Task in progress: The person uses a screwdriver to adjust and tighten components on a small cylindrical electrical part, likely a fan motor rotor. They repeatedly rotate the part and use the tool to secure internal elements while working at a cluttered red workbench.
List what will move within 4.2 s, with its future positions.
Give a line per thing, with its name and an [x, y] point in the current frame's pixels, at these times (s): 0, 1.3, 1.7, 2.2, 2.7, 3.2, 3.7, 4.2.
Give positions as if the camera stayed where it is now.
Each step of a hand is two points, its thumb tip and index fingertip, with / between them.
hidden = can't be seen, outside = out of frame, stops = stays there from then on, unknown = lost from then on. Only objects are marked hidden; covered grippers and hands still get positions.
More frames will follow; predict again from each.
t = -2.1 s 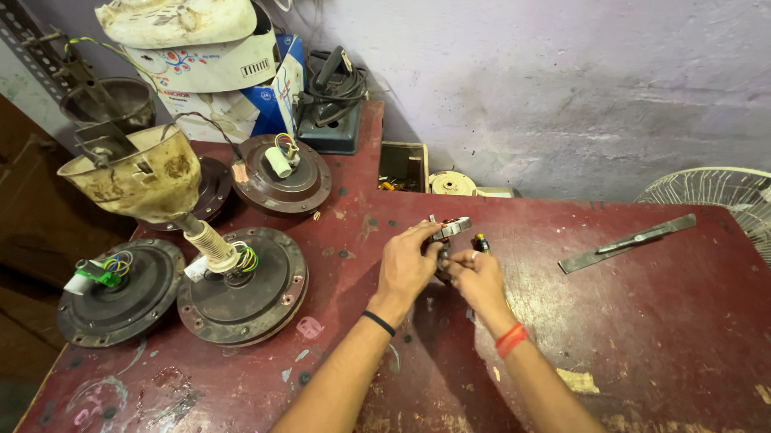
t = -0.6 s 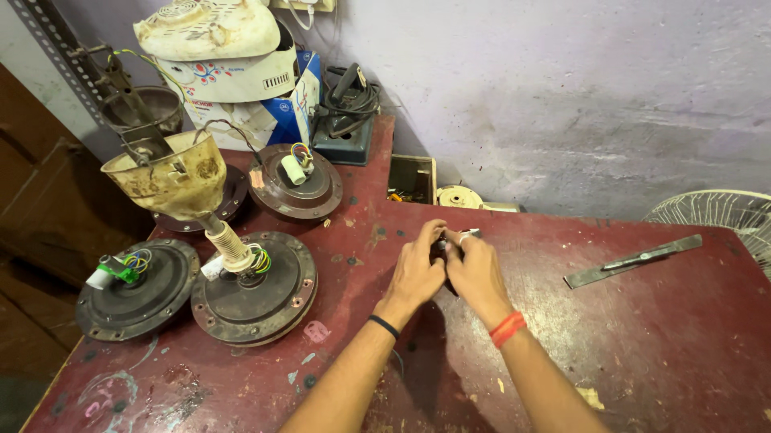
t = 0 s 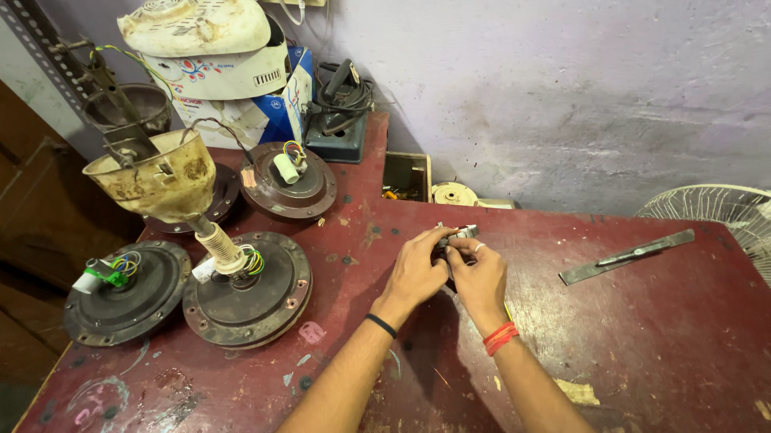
yellow-handled screwdriver: [490, 274] [490, 274] [490, 274] [493, 278] [517, 255] [502, 247] [498, 256] [497, 256]
left hand: [433, 260]/[451, 228] [456, 248]/[449, 231] [454, 248]/[449, 232] [448, 249]/[434, 224] [395, 228]/[396, 217] [446, 235]/[429, 212] [462, 244]/[453, 229] [462, 245]/[450, 232]
right hand: [451, 248]/[452, 242] [469, 313]/[461, 305] [466, 355]/[462, 348] [494, 302]/[509, 298] [524, 280]/[526, 281] [512, 281]/[522, 284] [513, 290]/[527, 295] [509, 288]/[521, 288]

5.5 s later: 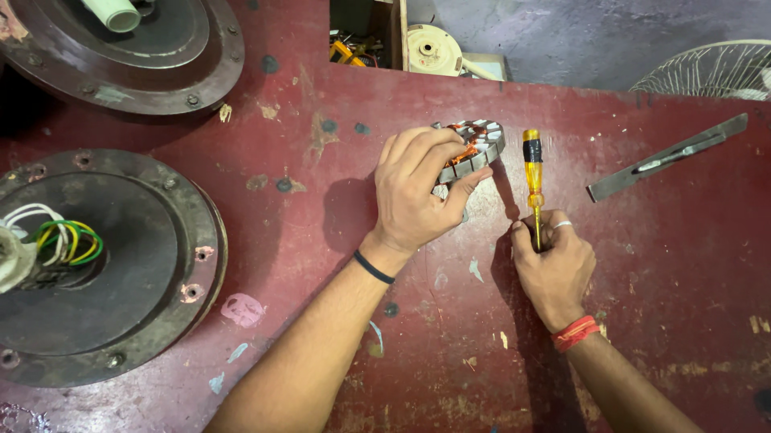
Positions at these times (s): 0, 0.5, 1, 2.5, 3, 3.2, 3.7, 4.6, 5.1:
copper-wound fan stator with shaft: [464, 153] [465, 157] [469, 177] [441, 216] [448, 218] [446, 238] [451, 231] [442, 233] [450, 228]
yellow-handled screwdriver: [535, 196] [543, 199] [548, 222] [530, 254] [510, 225] [586, 213] [658, 139] [635, 204] [677, 170]
left hand: [489, 172]/[462, 152] [484, 170]/[456, 142] [473, 215]/[407, 173] [428, 221]/[400, 178] [448, 200]/[428, 177] [454, 216]/[439, 187] [452, 219]/[449, 183] [455, 204]/[450, 180] [450, 195]/[440, 183]
right hand: [519, 221]/[534, 225] [528, 225]/[538, 227] [534, 246]/[540, 240] [448, 312]/[450, 280] [507, 251]/[504, 237] [545, 233]/[538, 230] [532, 165]/[557, 143] [505, 194]/[501, 190] [527, 173]/[522, 172]

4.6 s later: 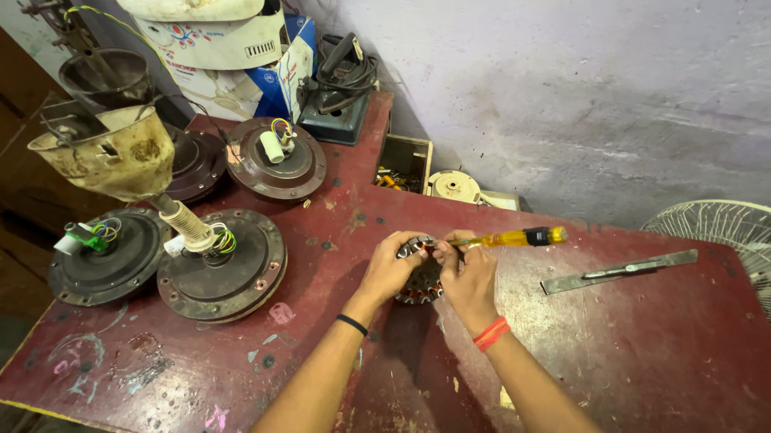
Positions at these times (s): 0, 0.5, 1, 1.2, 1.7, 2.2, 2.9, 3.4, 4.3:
copper-wound fan stator with shaft: [417, 273] [423, 271] [419, 272] [415, 272] [421, 272] [422, 275] [414, 281] [443, 280] [443, 274]
yellow-handled screwdriver: [494, 241] [513, 224] [465, 208] [496, 246] [511, 265] [486, 290] [488, 298] stops
left hand: [423, 253]/[423, 240] [420, 247]/[419, 242] [417, 247]/[419, 243] [419, 245]/[420, 242] [419, 253]/[422, 234] [422, 253]/[421, 237] [380, 272]/[377, 238] [426, 299]/[414, 268] [428, 337]/[433, 333]
right hand: [445, 243]/[443, 241] [459, 233]/[458, 232] [438, 234]/[436, 231] [443, 243]/[442, 241] [485, 297]/[497, 308] [480, 321]/[492, 323] [413, 307]/[420, 280] [480, 287]/[474, 264] [450, 306]/[443, 288]

